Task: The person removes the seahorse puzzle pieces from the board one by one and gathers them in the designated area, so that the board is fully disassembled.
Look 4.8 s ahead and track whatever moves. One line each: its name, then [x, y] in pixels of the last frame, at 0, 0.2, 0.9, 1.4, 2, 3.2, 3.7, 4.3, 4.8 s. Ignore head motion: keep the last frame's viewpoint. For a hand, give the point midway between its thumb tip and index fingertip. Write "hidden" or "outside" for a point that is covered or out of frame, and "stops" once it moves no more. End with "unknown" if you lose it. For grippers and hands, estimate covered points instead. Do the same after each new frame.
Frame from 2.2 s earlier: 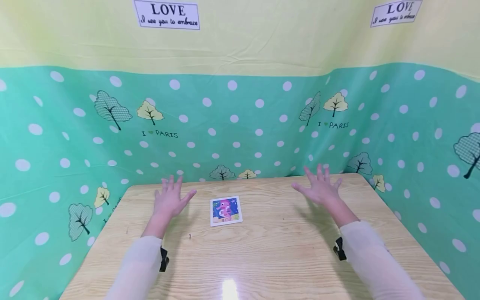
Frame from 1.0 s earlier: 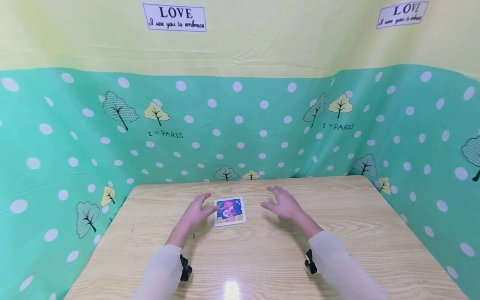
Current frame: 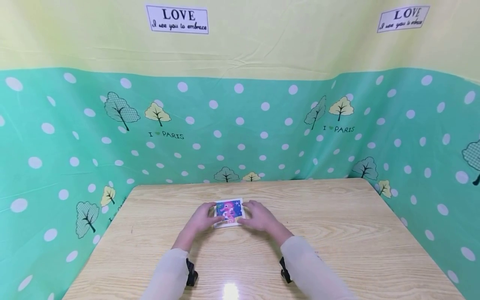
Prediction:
white square seahorse puzzle board: [229, 212] [229, 212] [229, 213] [235, 214] [250, 215] [269, 219] stops
left hand: [216, 212] [218, 213] [219, 218] [225, 220] [240, 222] [257, 224] stops
right hand: [237, 213] [236, 215] [234, 218] [240, 219] [256, 221] [275, 224] [277, 219] [275, 211] [274, 210]

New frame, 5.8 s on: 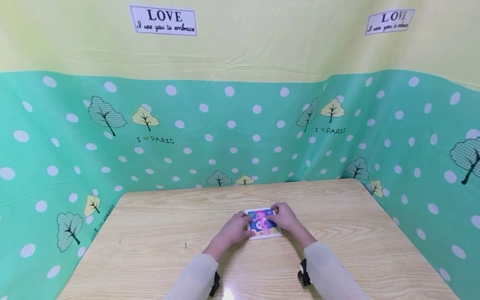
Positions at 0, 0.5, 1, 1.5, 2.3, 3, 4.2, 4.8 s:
blue corner puzzle piece: [270, 212] [270, 212] [271, 212] [269, 212] [269, 211] [268, 212] [275, 209] [282, 207]
right hand: [267, 214] [268, 213] [267, 213] [267, 213] [267, 212] [268, 211] [275, 208] [283, 206]

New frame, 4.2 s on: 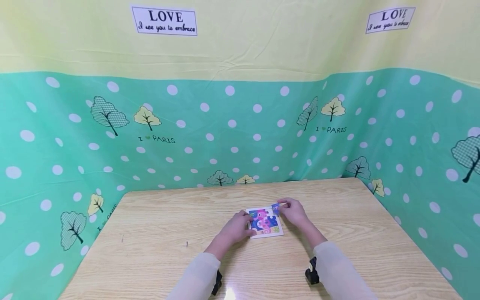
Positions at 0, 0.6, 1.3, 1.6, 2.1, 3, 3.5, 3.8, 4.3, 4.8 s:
blue corner puzzle piece: [276, 208] [282, 206] [290, 205] [292, 204] [298, 204] [308, 204] [312, 205] stops
right hand: [276, 207] [284, 205] [292, 203] [294, 203] [299, 202] [310, 202] [316, 203] stops

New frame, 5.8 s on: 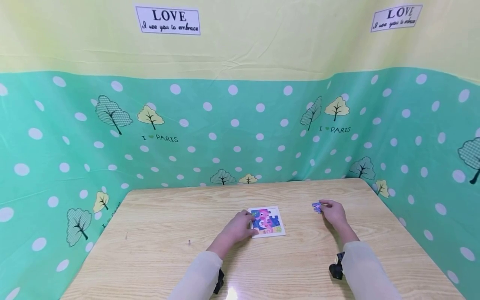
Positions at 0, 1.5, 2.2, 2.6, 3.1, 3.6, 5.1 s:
right hand: [320, 206] [317, 208] [317, 208] [315, 206] [308, 205] [299, 206] [271, 211]

